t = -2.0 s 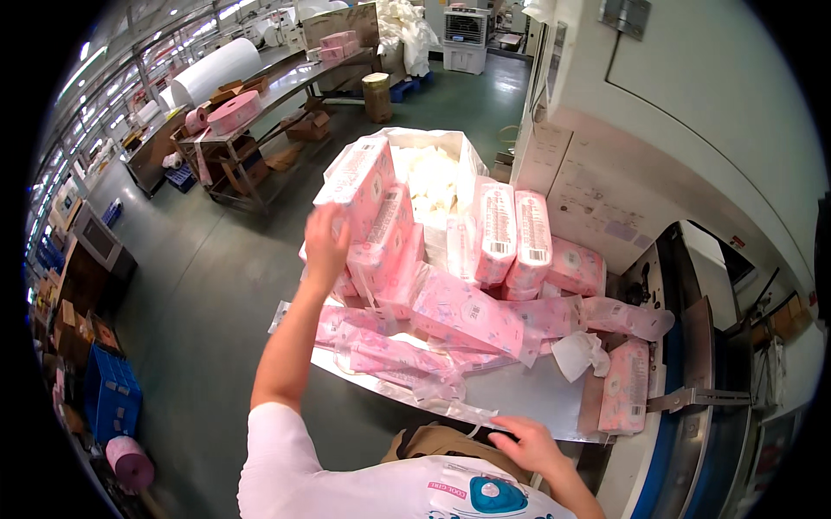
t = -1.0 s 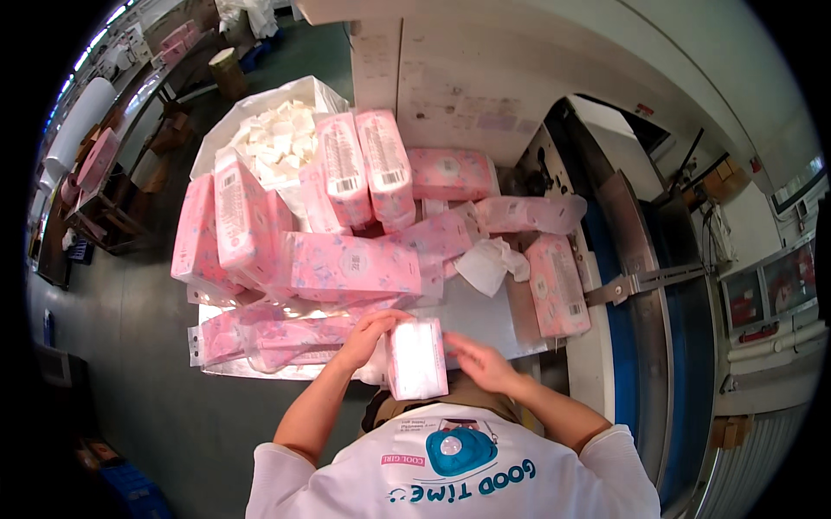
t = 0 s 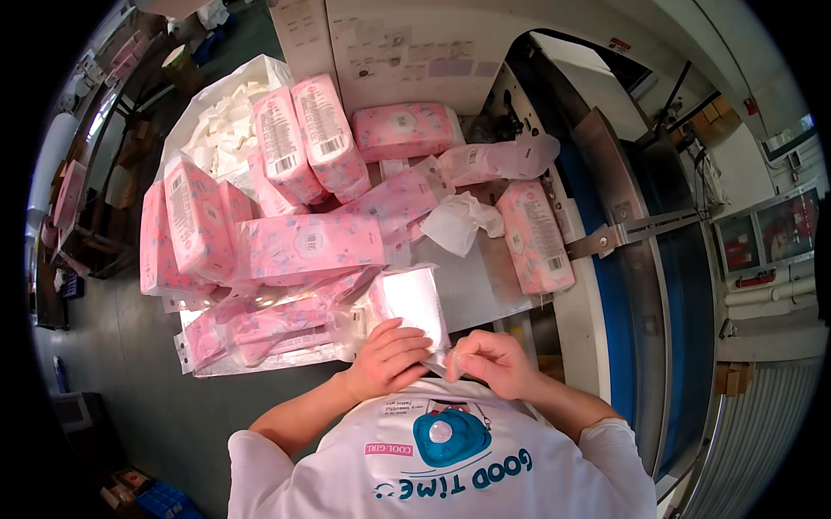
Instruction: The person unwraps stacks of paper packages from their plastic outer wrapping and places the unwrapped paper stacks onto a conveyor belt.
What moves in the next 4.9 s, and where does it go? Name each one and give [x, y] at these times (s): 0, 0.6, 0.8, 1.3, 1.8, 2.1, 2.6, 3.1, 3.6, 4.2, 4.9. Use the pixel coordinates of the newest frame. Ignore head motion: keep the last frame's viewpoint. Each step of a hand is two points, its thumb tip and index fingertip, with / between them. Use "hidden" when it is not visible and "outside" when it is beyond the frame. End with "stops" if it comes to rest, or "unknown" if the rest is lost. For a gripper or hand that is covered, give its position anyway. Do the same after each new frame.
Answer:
pink plastic package wrapper: [405, 309] [425, 300] [424, 299] [435, 287] [456, 288] [421, 297] [241, 272] [306, 249] stops
white paper stack: hidden hidden hidden hidden hidden [485, 273] [469, 276] [447, 287] [460, 281] [446, 303] [442, 301]
white paper sheet: hidden hidden [492, 285] [637, 302] [387, 303] [390, 313] [404, 297] [405, 190] [422, 226] stops
left hand: [417, 360]/[421, 346] [430, 355]/[444, 350] [447, 348]/[461, 342] [490, 310]/[496, 304] [369, 309]/[368, 296] [352, 332]/[356, 338] [237, 252]/[243, 239] [395, 309]/[395, 309] [411, 295]/[404, 307] [407, 313]/[387, 323] [412, 329]/[393, 300]
right hand: [458, 362]/[462, 371] [446, 340]/[452, 323] [530, 295]/[530, 291] [663, 323]/[667, 318] [414, 332]/[408, 329] [414, 319]/[415, 314] [427, 320]/[426, 320] [434, 189]/[433, 183] [495, 260]/[517, 242] [487, 283]/[492, 287] [477, 329]/[488, 313]

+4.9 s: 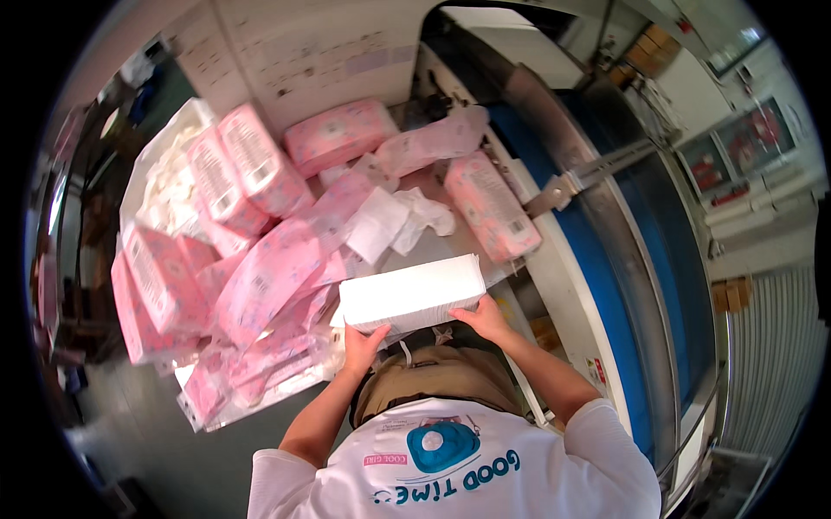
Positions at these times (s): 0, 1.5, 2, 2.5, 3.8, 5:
white paper stack: [412, 293] [679, 321] hidden hidden hidden hidden
pink plastic package wrapper: [166, 278] [166, 278] [159, 271] [239, 267] [395, 293] [384, 288]
left hand: [389, 328]/[365, 305] [552, 269]/[536, 250] [177, 282]/[141, 286] [267, 364]/[225, 323] [400, 322]/[406, 297] [455, 276]/[451, 267]
right hand: [454, 312]/[461, 292] [692, 278]/[693, 270] [447, 325]/[439, 296] [388, 320]/[375, 281] [427, 317]/[415, 304] [461, 267]/[450, 269]

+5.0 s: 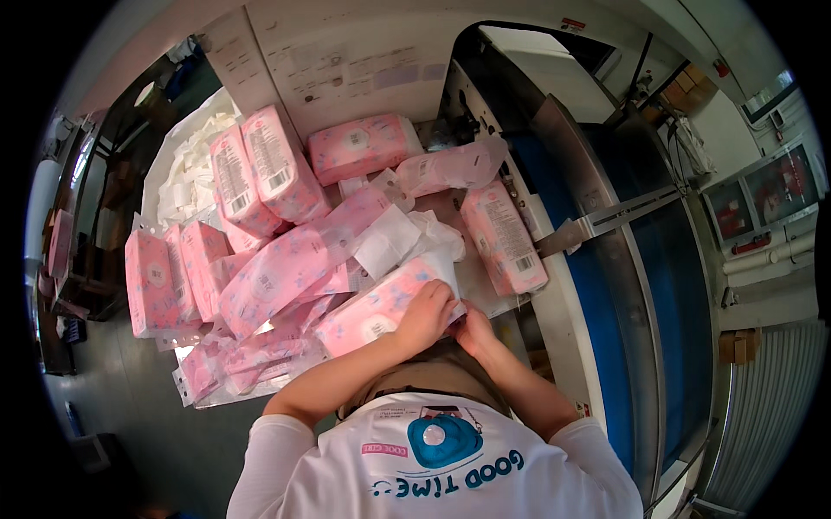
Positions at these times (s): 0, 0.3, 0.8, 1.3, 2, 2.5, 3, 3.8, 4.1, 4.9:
pink plastic package wrapper: [386, 308] [424, 289] [412, 296] [281, 348] [211, 327] [259, 295] [269, 286] stops
white paper stack: hidden hidden hidden [437, 294] [422, 301] [422, 301] [405, 307] [401, 323] [425, 350] [675, 327]
left hand: [455, 309]/[452, 299] [422, 306]/[420, 284] [343, 328]/[348, 335] [197, 367]/[206, 375] [100, 360]/[102, 350] [333, 268]/[329, 257] [365, 323]/[358, 323] [372, 357]/[356, 333] [368, 376]/[369, 356] [672, 307]/[656, 292]
right hand: [466, 298]/[454, 298] [516, 315]/[517, 311] [371, 334]/[370, 327] [391, 338]/[379, 334] [399, 341]/[378, 334] [396, 353]/[381, 336] [463, 288]/[488, 262] [448, 338]/[457, 305] [480, 389]/[510, 346] [695, 338]/[686, 335]

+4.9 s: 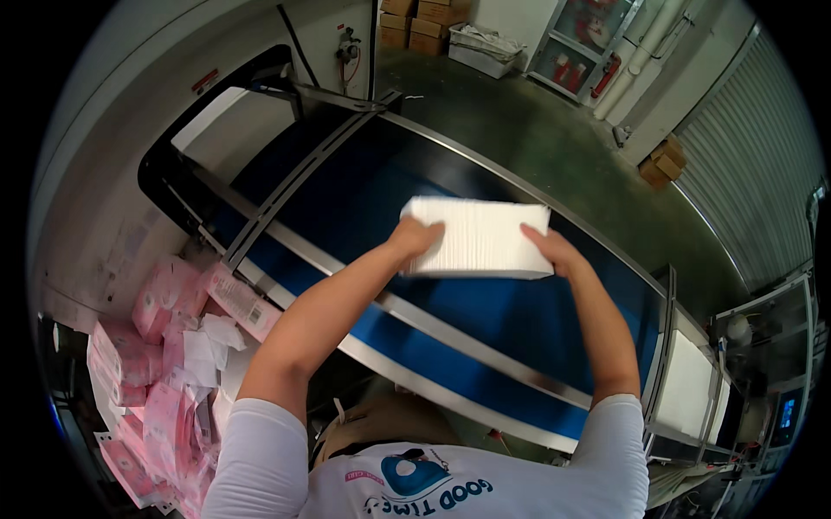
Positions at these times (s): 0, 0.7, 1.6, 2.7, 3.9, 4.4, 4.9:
white paper stack: [476, 239] [557, 293] hidden hidden hidden hidden hidden
pink plastic package wrapper: [126, 467] [126, 467] [128, 466] [223, 437] [206, 413] stops
crumpled white paper sheets: hidden hidden hidden hidden [188, 390] [188, 390] [152, 344]
left hand: [443, 226]/[424, 223] [384, 378]/[373, 348] [126, 473]/[130, 475] [210, 409]/[210, 403] [229, 442]/[224, 437] [215, 440]/[212, 435] [220, 438]/[215, 432]
right hand: [522, 227]/[520, 228] [563, 258]/[562, 236] [207, 438]/[197, 408] [196, 418]/[200, 417] [225, 440]/[221, 428] [302, 386]/[302, 370] [162, 326]/[160, 323]

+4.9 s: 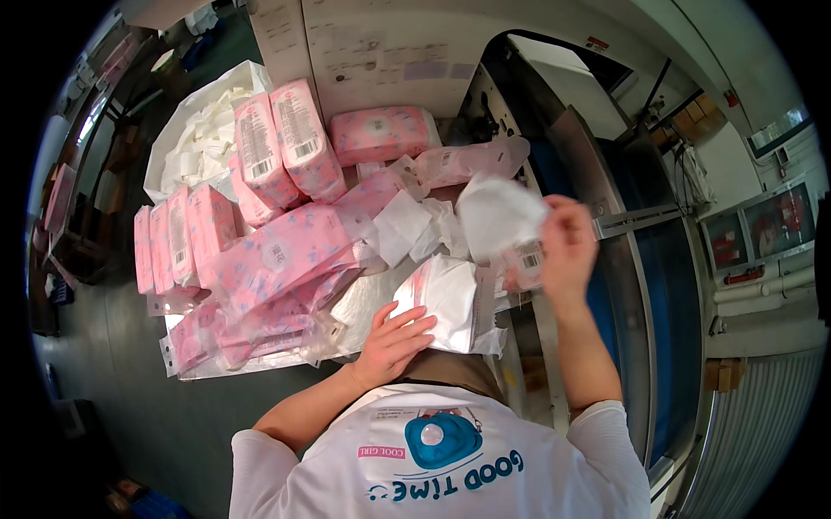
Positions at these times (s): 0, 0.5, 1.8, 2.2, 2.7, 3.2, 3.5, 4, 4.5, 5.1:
pink plastic package wrapper: [432, 305] [432, 299] [441, 295] [435, 299] [371, 314] [350, 318] [329, 329] [306, 347] [229, 288] [264, 276]
white paper stack: hidden hidden hidden hidden [440, 265] [440, 265] [440, 265] [440, 265] [440, 265] [418, 275]
crumpled white paper sheets: [497, 215] [520, 321] [533, 313] [491, 321] [444, 328] [405, 333] [407, 326] [403, 311] [409, 322] [399, 199]
left hand: [422, 345]/[429, 338] [427, 341]/[434, 333] [456, 291]/[459, 275] [363, 327]/[371, 325] [302, 350]/[307, 361] [291, 348]/[296, 359] [265, 359]/[271, 370] [233, 382]/[236, 387] [262, 235]/[264, 236] [383, 313]/[375, 313]
right hand: [541, 221]/[546, 218] [524, 270]/[519, 269] [573, 313]/[563, 309] [371, 346]/[366, 342] [397, 318]/[396, 317] [390, 309]/[394, 309] [396, 302]/[398, 306] [405, 298]/[407, 302] [388, 303]/[383, 299] [458, 255]/[466, 239]

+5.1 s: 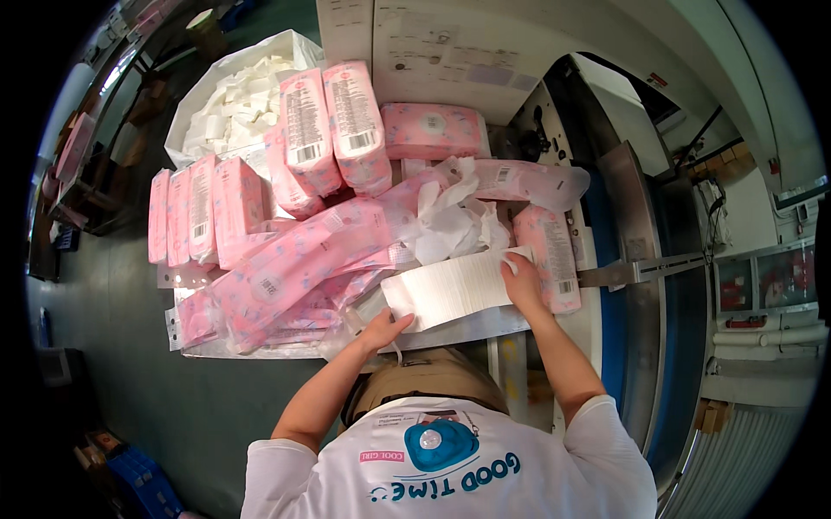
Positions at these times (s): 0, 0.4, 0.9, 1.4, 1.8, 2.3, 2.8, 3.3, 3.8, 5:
white paper stack: [457, 288] [444, 291] [441, 328] [660, 360] [715, 373] [678, 406] outside outside outside hidden
pink plastic package wrapper: [239, 206] [239, 206] [239, 206] [239, 206] [239, 206] [239, 206] [239, 206] [220, 194] [158, 111] [418, 325]
left hand: [410, 317]/[399, 314] [405, 286]/[400, 280] [397, 342]/[382, 309] [552, 336]/[548, 284] [700, 339]/[690, 300] [651, 410]/[642, 388] [441, 346]/[435, 320] [234, 207]/[217, 211] [143, 135]/[142, 120] [395, 284]/[401, 283]
right hand: [494, 270]/[503, 254] [492, 284]/[519, 269] [473, 350]/[486, 322] [618, 373]/[640, 352] [703, 383]/[706, 375] [675, 393]/[686, 385] [569, 375]/[574, 359] [406, 383]/[409, 357] [417, 369]/[421, 354] [497, 397]/[508, 395]

